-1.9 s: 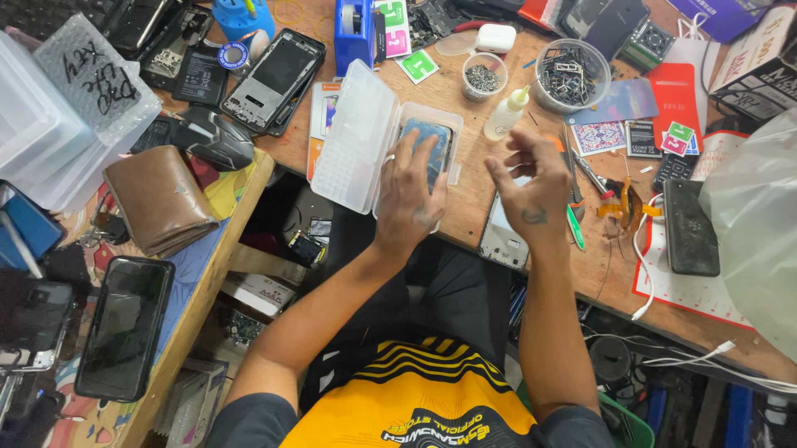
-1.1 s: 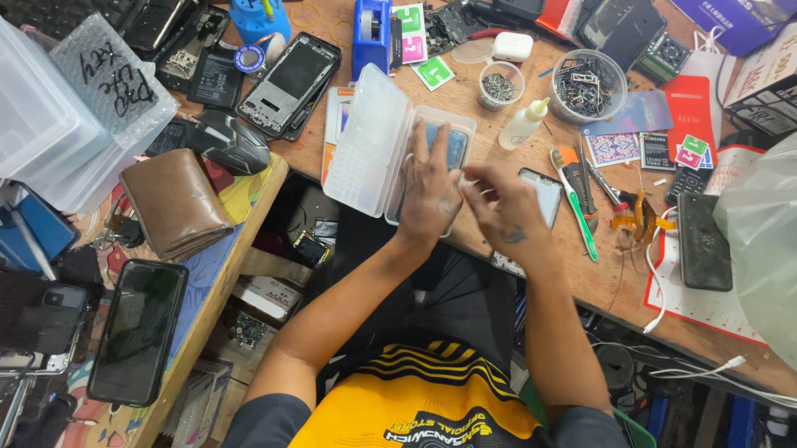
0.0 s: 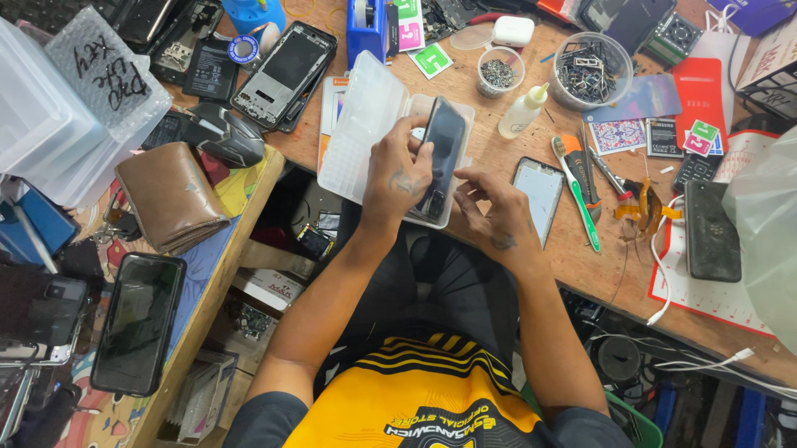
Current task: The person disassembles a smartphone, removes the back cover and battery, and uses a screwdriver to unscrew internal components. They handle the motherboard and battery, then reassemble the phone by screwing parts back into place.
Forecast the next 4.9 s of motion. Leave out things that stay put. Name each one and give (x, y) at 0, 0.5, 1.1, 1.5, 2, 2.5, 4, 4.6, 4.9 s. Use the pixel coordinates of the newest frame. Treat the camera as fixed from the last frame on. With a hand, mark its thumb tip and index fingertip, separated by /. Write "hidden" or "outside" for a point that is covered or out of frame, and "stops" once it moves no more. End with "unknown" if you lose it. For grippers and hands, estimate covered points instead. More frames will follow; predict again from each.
phone back cover, blue outside and black inside: (440, 159) (441, 159) (442, 162) (451, 160) (464, 158) (479, 158) stops
black phone midframe: (431, 157) (418, 147) (420, 152) (433, 159) (433, 158) (428, 156) (427, 149) (420, 135) (420, 134)
metal motherboard cover plate with black flap: hidden hidden hidden (432, 135) (432, 135) (432, 135) (432, 135) (425, 114) (426, 114)
left hand: (430, 143)/(429, 122) (423, 142)/(415, 119) (416, 153)/(416, 129) (432, 158)/(426, 126) (424, 155)/(421, 134) (410, 150)/(409, 130) (404, 141)/(402, 122) (403, 126)/(403, 107) (394, 121)/(395, 103)
right hand: (457, 195)/(459, 172) (456, 203)/(462, 178) (461, 194)/(469, 168) (434, 210)/(461, 159) (475, 196)/(489, 153) (502, 207)/(508, 177) (429, 223)/(443, 183) (415, 212)/(433, 178) (418, 212)/(437, 179)

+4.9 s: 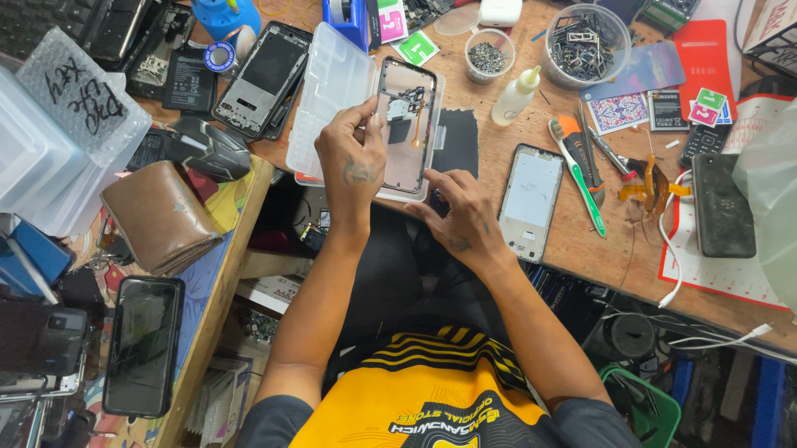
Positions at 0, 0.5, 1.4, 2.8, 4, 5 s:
clear hinged plastic box: (367, 118) (366, 119) (365, 117) (380, 107) (375, 102) (375, 102)
black phone midframe: (403, 127) (411, 137) (430, 147) (404, 120) (404, 124) (471, 176)
metal motherboard cover plate with black flap: (403, 108) (411, 114) (430, 126) (411, 98) (432, 124) (432, 124)
left hand: (375, 117)/(374, 96) (385, 127)/(382, 107) (441, 163)/(402, 122) (413, 135)/(391, 114) (388, 140)/(401, 109) (493, 218)/(444, 164)
right hand: (409, 208)/(427, 172) (411, 208)/(424, 169) (425, 201)/(428, 184) (413, 194)/(416, 185) (474, 183)/(486, 164) (518, 222)/(565, 174)

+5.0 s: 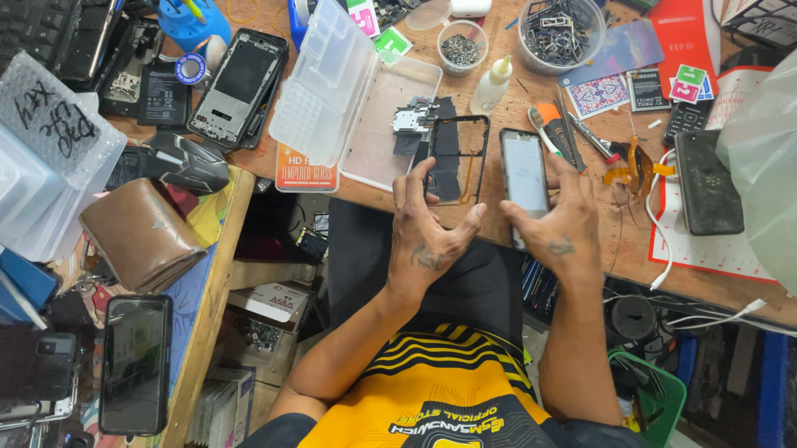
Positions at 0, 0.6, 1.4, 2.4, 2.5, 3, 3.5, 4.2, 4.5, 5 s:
black phone midframe: (455, 172) (492, 184) (496, 153) (496, 153) (496, 153) (496, 153) (489, 191) (493, 192) (483, 177) (476, 177)
smartphone body with screen and battery: (526, 184) (585, 180) (470, 189) (461, 212) (463, 212) (467, 216) (420, 194) (445, 202) (451, 193) (461, 174)
left hand: (482, 211)/(428, 159) (504, 223)/(475, 165) (451, 179)/(459, 196) (450, 212)/(452, 221) (451, 212)/(453, 221) (455, 216)/(460, 219) (406, 183)/(418, 194) (422, 193)/(439, 183) (427, 182)/(446, 173) (428, 169)/(451, 163)
right hand: (509, 212)/(553, 160) (632, 202)/(574, 165) (507, 209)/(478, 192) (483, 195)/(480, 177) (488, 194)/(483, 178) (491, 196)/(489, 184) (502, 206)/(519, 211) (514, 207)/(526, 214) (498, 214)/(498, 215) (493, 238)/(464, 225)

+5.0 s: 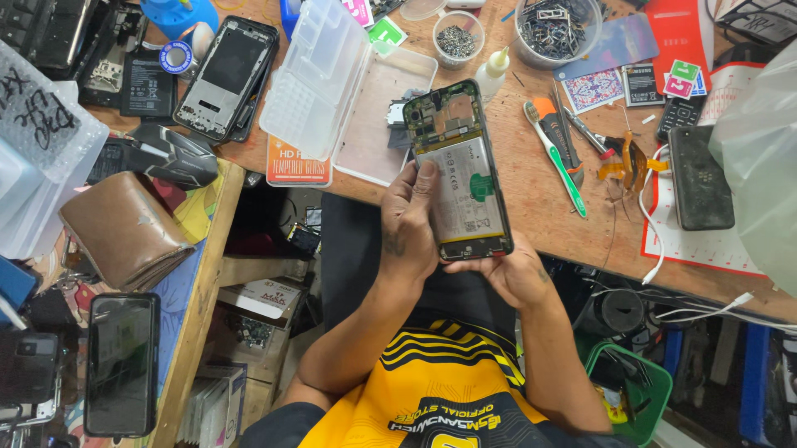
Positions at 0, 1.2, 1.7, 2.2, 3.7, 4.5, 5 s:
black phone midframe: (473, 174) (525, 165) (481, 189) (499, 186) (450, 209) (468, 227) (461, 224)
smartphone body with screen and battery: (458, 172) (451, 182) (470, 188) (471, 196) (468, 210) stops
left hand: (424, 166)/(448, 161) (432, 176)/(445, 169) (432, 191)/(441, 162) (433, 195)/(437, 164) (477, 212)/(460, 187) (508, 239)/(471, 195) (499, 233)/(464, 193)
right hand: (491, 236)/(461, 223) (542, 211)/(532, 190) (464, 236)/(510, 203) (473, 231)/(531, 204) (503, 240)/(509, 213) (462, 205)/(486, 177) (461, 209)/(471, 188)

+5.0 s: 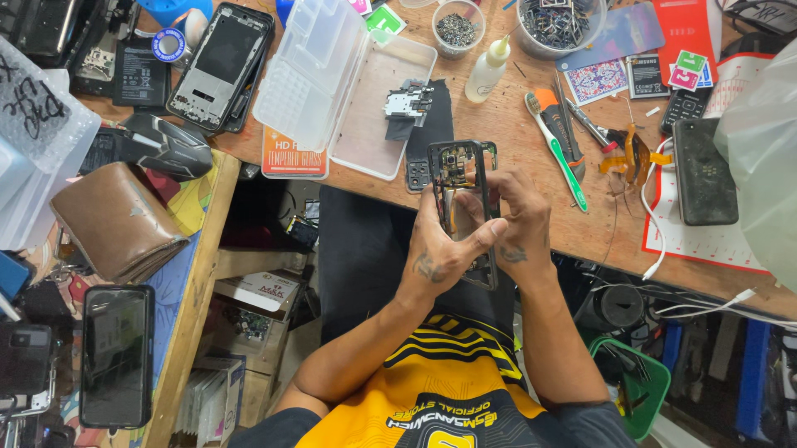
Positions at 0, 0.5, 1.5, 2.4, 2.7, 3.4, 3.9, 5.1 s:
black phone midframe: (463, 214) (462, 210) (456, 201) (472, 183) (461, 188) (392, 214) (396, 213) (458, 206)
metal motherboard cover plate with black flap: (408, 105) (408, 105) (408, 105) (408, 105) (408, 105) (399, 103) (403, 110) (511, 182)
left hand: (501, 225)/(465, 184) (499, 224)/(463, 183) (491, 210)/(464, 173) (509, 197)/(448, 154) (495, 202)/(441, 160) (424, 221)/(386, 180) (427, 219)/(386, 177) (494, 225)/(444, 173)
right hand: (462, 200)/(473, 179) (461, 202)/(459, 177) (467, 205)/(452, 178) (512, 176)/(517, 137) (501, 172)/(502, 138) (438, 110)/(415, 103) (442, 112)/(422, 100) (509, 168)/(496, 153)

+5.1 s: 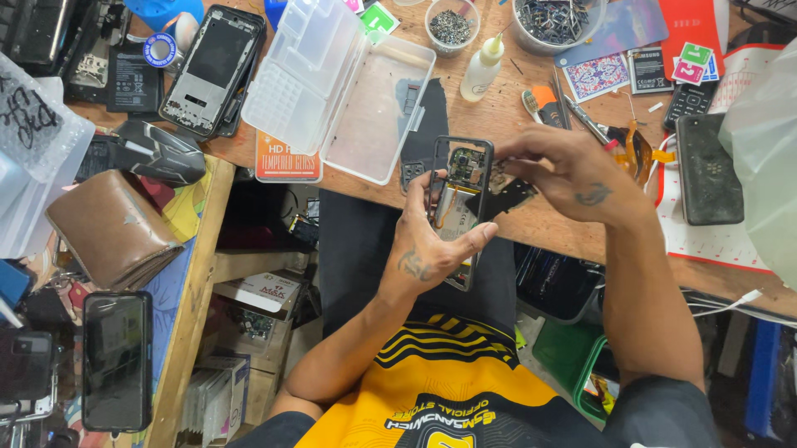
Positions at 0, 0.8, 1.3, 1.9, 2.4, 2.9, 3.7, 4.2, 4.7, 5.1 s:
black phone midframe: (456, 209) (466, 207) (460, 206) (457, 206) (466, 210) (450, 199) (450, 189) (451, 191) (457, 201) (465, 207)
smartphone body with screen and battery: (460, 214) (460, 214) (460, 214) (464, 211) (467, 212) (460, 206) (451, 189) (451, 191) (456, 201) (464, 207)
metal motherboard cover plate with black flap: (508, 187) (477, 181) (470, 172) (467, 171) (471, 172) (460, 164) (443, 151) (445, 153) (455, 164) (462, 169)
left hand: (492, 228)/(441, 175) (498, 229)/(447, 173) (497, 225)/(443, 172) (493, 225)/(437, 169) (499, 233)/(438, 170) (491, 211)/(423, 154) (431, 175)/(435, 162) (415, 178)/(435, 168) (426, 184)/(442, 173) (432, 185)/(449, 185)
right hand: (507, 170)/(493, 155) (478, 165)/(464, 149) (467, 160)/(464, 138) (474, 154)/(470, 149) (485, 159)/(480, 152) (514, 179)/(508, 165) (493, 218)/(492, 214) (489, 215)/(492, 203) (493, 197)/(492, 161) (496, 151)/(483, 153)

